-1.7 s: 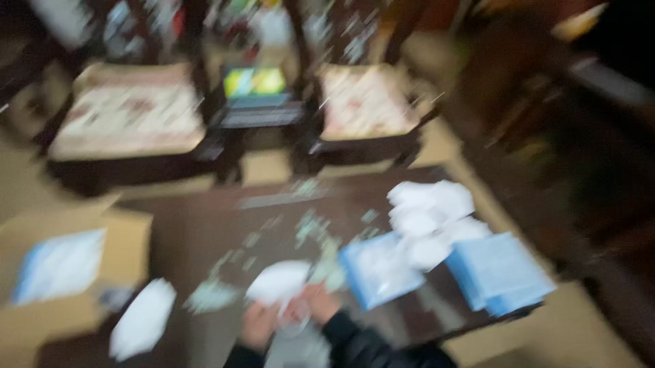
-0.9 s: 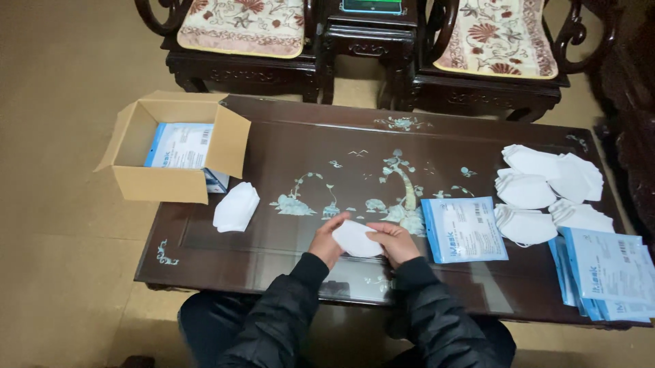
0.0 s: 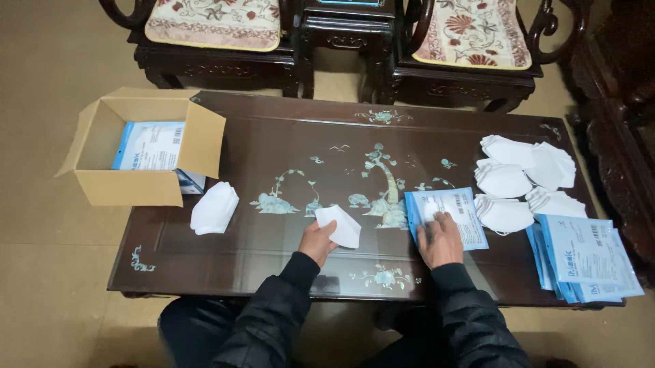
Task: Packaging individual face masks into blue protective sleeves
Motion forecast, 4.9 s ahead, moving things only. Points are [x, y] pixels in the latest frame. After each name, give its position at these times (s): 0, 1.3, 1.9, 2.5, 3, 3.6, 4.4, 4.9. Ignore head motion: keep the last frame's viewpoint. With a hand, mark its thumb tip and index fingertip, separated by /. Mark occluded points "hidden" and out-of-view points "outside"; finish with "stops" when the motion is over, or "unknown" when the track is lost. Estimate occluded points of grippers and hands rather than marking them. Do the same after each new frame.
blue and white mask sleeve: [446, 220] [373, 228] [373, 228] [370, 229] [436, 218] stops
white folded face mask: [215, 209] [215, 209] [215, 209] [215, 209] [215, 209] [216, 206] [327, 223] [339, 214]
left hand: [337, 220]/[332, 216] [372, 225]/[360, 226] [362, 226]/[356, 225] [349, 224]/[344, 231] [311, 225]/[309, 218] [210, 218]/[192, 209] [316, 223]/[310, 222] [327, 217]/[328, 217]
right hand: [418, 227]/[427, 223] [374, 229]/[382, 207] [371, 230]/[378, 207] [363, 233]/[372, 210] [430, 218]/[437, 202] [433, 218]/[439, 203] [432, 218]/[440, 204] [426, 219]/[450, 203]

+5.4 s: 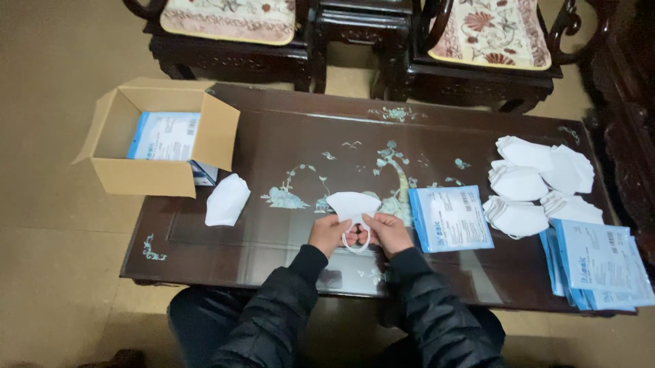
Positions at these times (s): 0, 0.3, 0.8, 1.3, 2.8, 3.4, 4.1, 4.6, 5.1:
blue and white mask sleeve: [450, 219] [450, 219] [450, 219] [451, 217] [384, 228] [384, 226] [383, 228] [456, 219] [456, 219]
white folded face mask: [353, 206] [354, 209] [354, 233] [352, 220] hidden hidden hidden hidden hidden
left hand: [351, 221]/[351, 222] [350, 222]/[350, 221] [347, 222]/[346, 213] [352, 216]/[346, 213] [380, 225]/[371, 227] [376, 225]/[365, 233] [334, 219]/[325, 213] [322, 220]/[322, 215] [226, 212]/[208, 204]
right hand: [359, 216]/[363, 226] [362, 222]/[361, 223] [361, 224]/[363, 218] [409, 210]/[421, 202] [389, 225]/[398, 203] [385, 227]/[394, 204] [375, 228]/[386, 207] [456, 222]/[458, 205] [453, 217]/[458, 206]

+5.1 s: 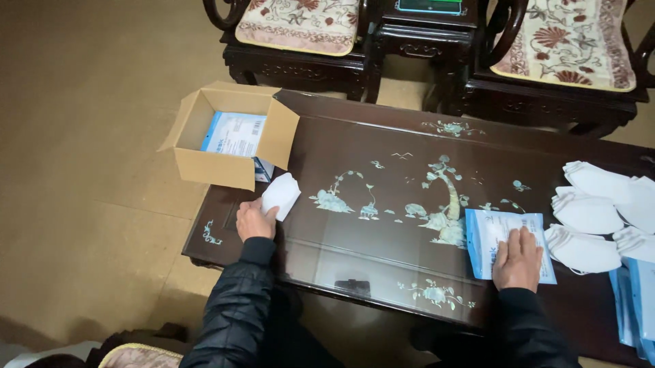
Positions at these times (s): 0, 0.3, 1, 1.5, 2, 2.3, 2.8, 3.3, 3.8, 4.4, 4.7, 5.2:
blue and white mask sleeve: [510, 246] [510, 246] [510, 246] [510, 246] [510, 246] [510, 246] [510, 246] [507, 246] [457, 237] [429, 243] stops
white folded face mask: [280, 196] [282, 195] [297, 194] [408, 231] [402, 216] [401, 238] [395, 232] [395, 232] [419, 249] hidden hidden hidden
left hand: [276, 209]/[260, 200] [276, 208]/[265, 201] [285, 208]/[282, 205] [384, 227]/[386, 223] [395, 227]/[392, 227] [390, 237]/[393, 229] [397, 225]/[391, 224] [392, 225]/[389, 223] [418, 241]/[414, 243] [429, 228]/[420, 229] [436, 237]/[423, 232] [423, 237]/[416, 237]
right hand: [505, 243]/[511, 233] [502, 242]/[514, 229] [501, 243]/[514, 230] [418, 237]/[421, 236] [405, 232]/[405, 233] [418, 234]/[409, 230] [415, 233]/[422, 227] [473, 249]/[488, 243] [447, 244]/[450, 246] [432, 240]/[443, 219] [432, 241]/[444, 219] [427, 242]/[437, 219]

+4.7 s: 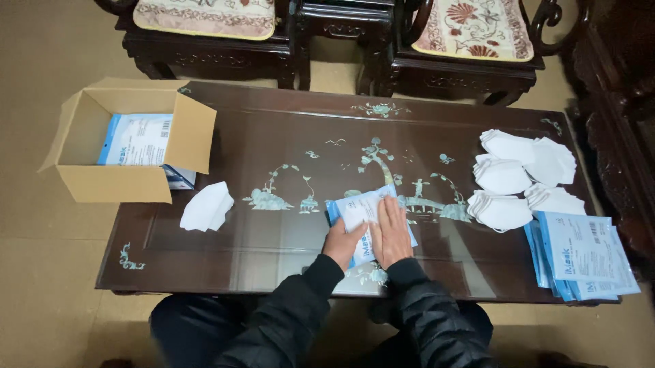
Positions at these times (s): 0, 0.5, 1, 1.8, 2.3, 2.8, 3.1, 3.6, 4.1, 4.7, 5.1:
blue and white mask sleeve: [370, 226] [370, 225] [369, 224] [437, 213] stops
white folded face mask: [207, 208] [207, 208] [207, 208] [207, 208] [207, 208] [211, 206] [255, 198] [342, 211] [344, 213] [342, 207] [341, 205]
left hand: [374, 221]/[363, 217] [363, 222]/[358, 223] [361, 221]/[358, 223] [313, 222]/[314, 217] [220, 207]/[216, 196] [212, 220]/[183, 199] [247, 207]/[240, 203] [331, 216]/[328, 213] [332, 214]/[330, 212] [334, 219]/[332, 215] [335, 221]/[335, 215]
right hand: [372, 225]/[381, 201] [368, 226]/[375, 202] [368, 226]/[374, 203] [429, 214]/[436, 197] [434, 215]/[441, 198] [434, 214]/[440, 197] [432, 214]/[440, 199] [432, 214]/[440, 199] [366, 219]/[370, 208] [353, 220]/[351, 220] [354, 223]/[351, 219]

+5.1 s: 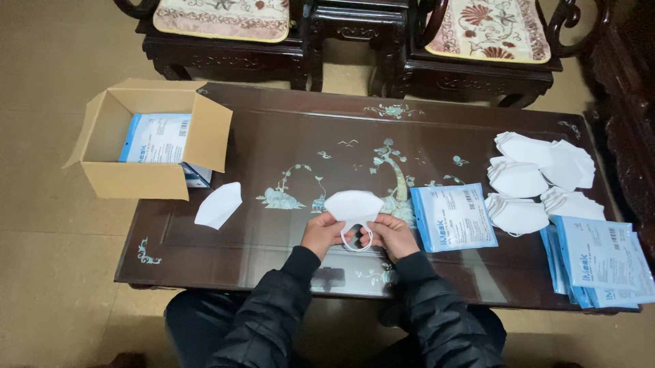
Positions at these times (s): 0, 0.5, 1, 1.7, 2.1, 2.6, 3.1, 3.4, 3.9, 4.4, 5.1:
blue and white mask sleeve: [453, 218] [453, 218] [453, 218] [409, 214] [377, 220] [382, 223] [380, 220] [377, 221] [379, 220] [402, 213] [445, 213]
white folded face mask: [353, 206] [352, 221] [351, 221] [367, 231] [342, 222] hidden hidden hidden hidden hidden hidden
left hand: [347, 222]/[346, 216] [349, 214]/[347, 212] [347, 216]/[342, 213] [364, 225]/[362, 222] [343, 216]/[343, 214] [378, 217]/[359, 216] [370, 223]/[359, 230] [368, 221]/[364, 221] [372, 216]/[361, 214] [320, 219]/[320, 213] [230, 205]/[223, 201]
right hand: [365, 224]/[363, 220] [366, 219]/[371, 213] [422, 218]/[437, 207] [396, 222]/[399, 224] [375, 221]/[383, 214] [380, 225]/[390, 201] [380, 224]/[389, 200] [376, 227]/[386, 202] [374, 226]/[382, 204] [396, 218]/[402, 198] [440, 215]/[447, 199]

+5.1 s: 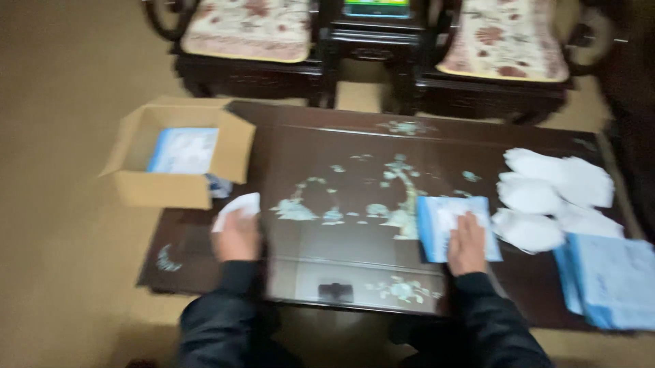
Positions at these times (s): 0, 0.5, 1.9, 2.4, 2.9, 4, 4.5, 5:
blue and white mask sleeve: [457, 229] [459, 230] [459, 230] [459, 230] [459, 230] [432, 231] [387, 239] [392, 240]
white folded face mask: [238, 210] [240, 214] [366, 218] [364, 218] [361, 239] [381, 244] hidden hidden
left hand: [249, 215]/[242, 211] [234, 229]/[220, 216] [362, 234]/[360, 232] [360, 235]/[360, 234] [335, 214]/[355, 217] [386, 239]/[383, 239] [354, 216]/[358, 229] [394, 230]/[387, 229]
right hand: [453, 230]/[460, 215] [454, 232]/[459, 218] [373, 227]/[374, 234] [374, 235]/[373, 234] [376, 235]/[379, 227] [423, 236]/[426, 235] [385, 239]/[399, 226] [392, 240]/[400, 217]

